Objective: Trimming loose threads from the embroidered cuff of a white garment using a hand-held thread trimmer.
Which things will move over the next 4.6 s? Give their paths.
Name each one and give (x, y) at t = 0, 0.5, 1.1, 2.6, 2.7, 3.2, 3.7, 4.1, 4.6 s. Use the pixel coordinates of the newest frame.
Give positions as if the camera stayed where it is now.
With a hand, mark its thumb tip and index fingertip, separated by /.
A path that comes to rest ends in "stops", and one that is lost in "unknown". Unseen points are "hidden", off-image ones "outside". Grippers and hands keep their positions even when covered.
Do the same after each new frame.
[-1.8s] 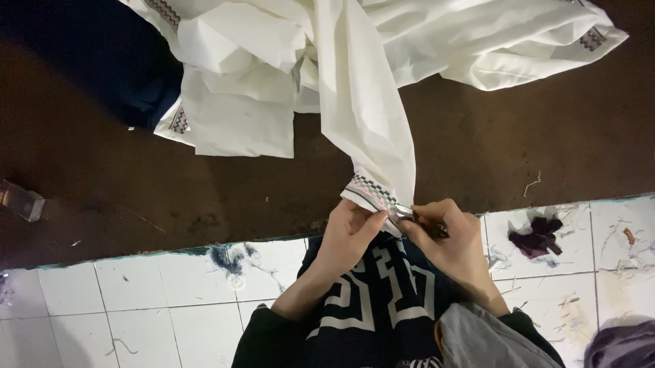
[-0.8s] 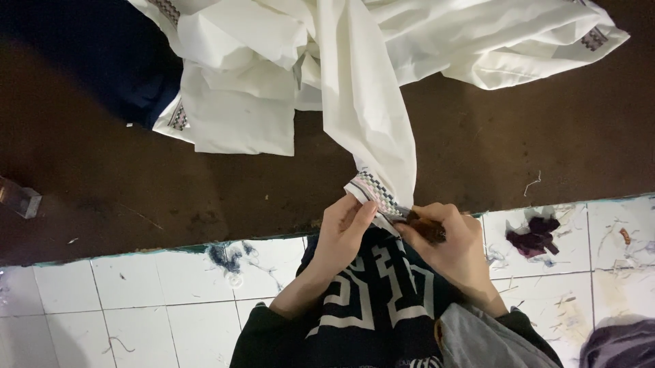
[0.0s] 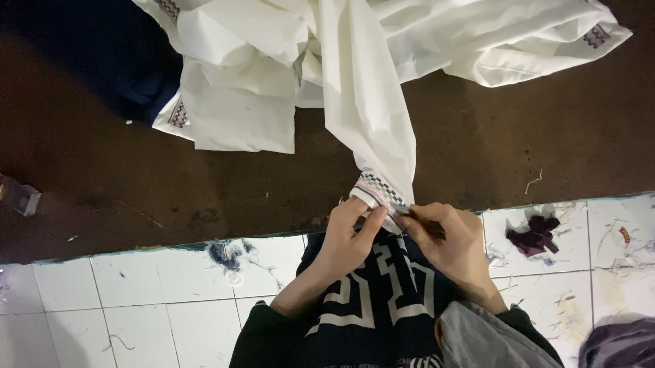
yellow-handled thread trimmer: (421, 222) (424, 218) (423, 208) (417, 214) stops
left hand: (381, 206)/(389, 215) (361, 194)/(380, 189) (367, 200)/(384, 222) (377, 211)/(383, 186) (378, 213)/(383, 186) (380, 210)/(382, 181) (384, 209)/(383, 177) (385, 208)/(381, 172) (384, 209)/(376, 172)
right hand: (403, 223)/(414, 208) (407, 225)/(425, 206) (410, 215)/(428, 197) (406, 218)/(416, 205) (406, 218)/(417, 205) (405, 215)/(417, 204) (397, 217)/(418, 194) (404, 215)/(410, 197) (405, 213)/(410, 201)

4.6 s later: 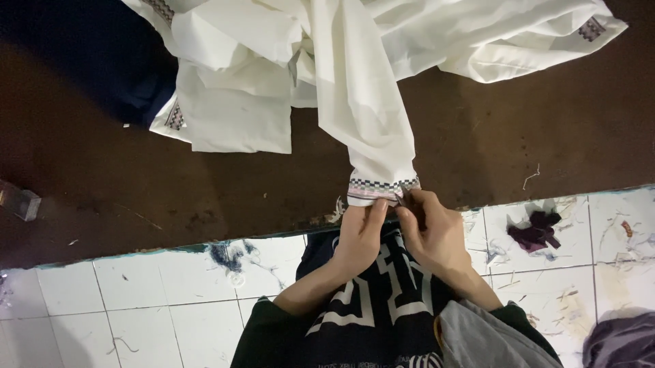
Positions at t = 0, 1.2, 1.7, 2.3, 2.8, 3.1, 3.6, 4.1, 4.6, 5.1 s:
left hand: (381, 206)/(373, 170) (380, 206)/(376, 174) (382, 205)/(378, 172) (381, 208)/(378, 178) (382, 207)/(378, 175) (383, 207)/(378, 174) (382, 203)/(379, 169) (383, 208)/(381, 177) (384, 204)/(388, 178) (385, 207)/(379, 172)
right hand: (402, 210)/(406, 198) (398, 215)/(410, 205) (398, 219)/(410, 211) (398, 217)/(410, 208) (399, 218)/(411, 209) (398, 217)/(411, 208) (400, 217)/(412, 210) (400, 216)/(411, 210) (403, 213)/(400, 214) (405, 209)/(402, 201)

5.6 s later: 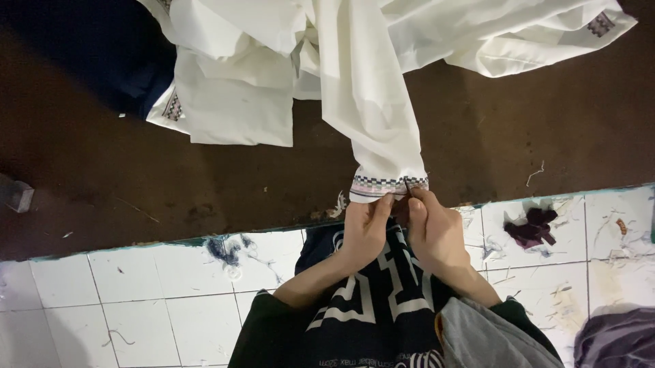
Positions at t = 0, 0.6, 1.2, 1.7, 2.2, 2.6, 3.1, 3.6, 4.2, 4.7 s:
yellow-handled thread trimmer: (411, 193) (424, 223) (418, 217) (413, 214) (410, 214) (420, 218) (419, 209) (411, 204) (421, 215) (424, 218)
left hand: (388, 198)/(379, 163) (375, 203)/(373, 174) (375, 205)/(372, 175) (379, 207)/(377, 178) (382, 206)/(381, 176) (381, 201)/(382, 168) (383, 206)/(381, 176) (383, 202)/(382, 170) (381, 200)/(380, 173) (382, 198)/(390, 182)
right hand: (415, 202)/(406, 195) (406, 227)/(422, 211) (401, 223)/(416, 213) (397, 216)/(411, 217) (394, 220)/(407, 219) (400, 219)/(411, 216) (400, 212)/(413, 210) (412, 208)/(402, 220) (407, 219)/(417, 219) (409, 219)/(414, 217)

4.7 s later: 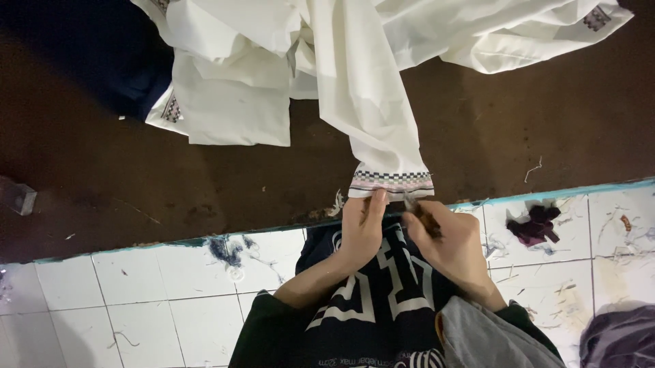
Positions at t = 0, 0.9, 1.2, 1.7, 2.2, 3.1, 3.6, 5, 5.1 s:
left hand: (379, 196)/(387, 180) (392, 198)/(384, 163) (388, 199)/(386, 170) (382, 198)/(384, 172) (385, 204)/(375, 171) (378, 195)/(378, 166) (389, 200)/(383, 169) stops
right hand: (407, 216)/(412, 214) (406, 195)/(409, 189) (416, 203)/(417, 199) (409, 222)/(420, 204) (410, 217)/(415, 206) (412, 214)/(422, 208) (408, 210)/(420, 206) (407, 211)/(420, 193) (401, 212)/(416, 197)

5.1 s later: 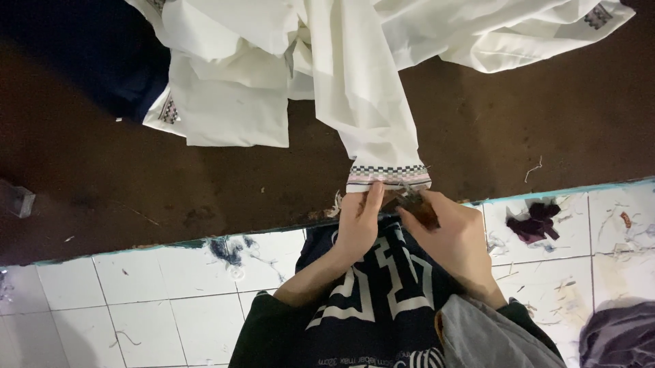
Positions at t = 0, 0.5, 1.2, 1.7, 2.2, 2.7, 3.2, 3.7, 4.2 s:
left hand: (374, 191)/(381, 171) (375, 194)/(381, 173) (367, 191)/(367, 165) (384, 192)/(380, 159) (380, 191)/(386, 173) (393, 198)/(390, 168) (382, 191)/(381, 165) (388, 193)/(382, 161) (385, 195)/(375, 159)
right hand: (401, 212)/(415, 197) (403, 209)/(414, 203) (407, 211)/(417, 204) (404, 208)/(417, 204) (404, 212)/(420, 206) (411, 193)/(408, 188) (409, 218)/(420, 195) (403, 216)/(416, 202) (410, 216)/(419, 203)

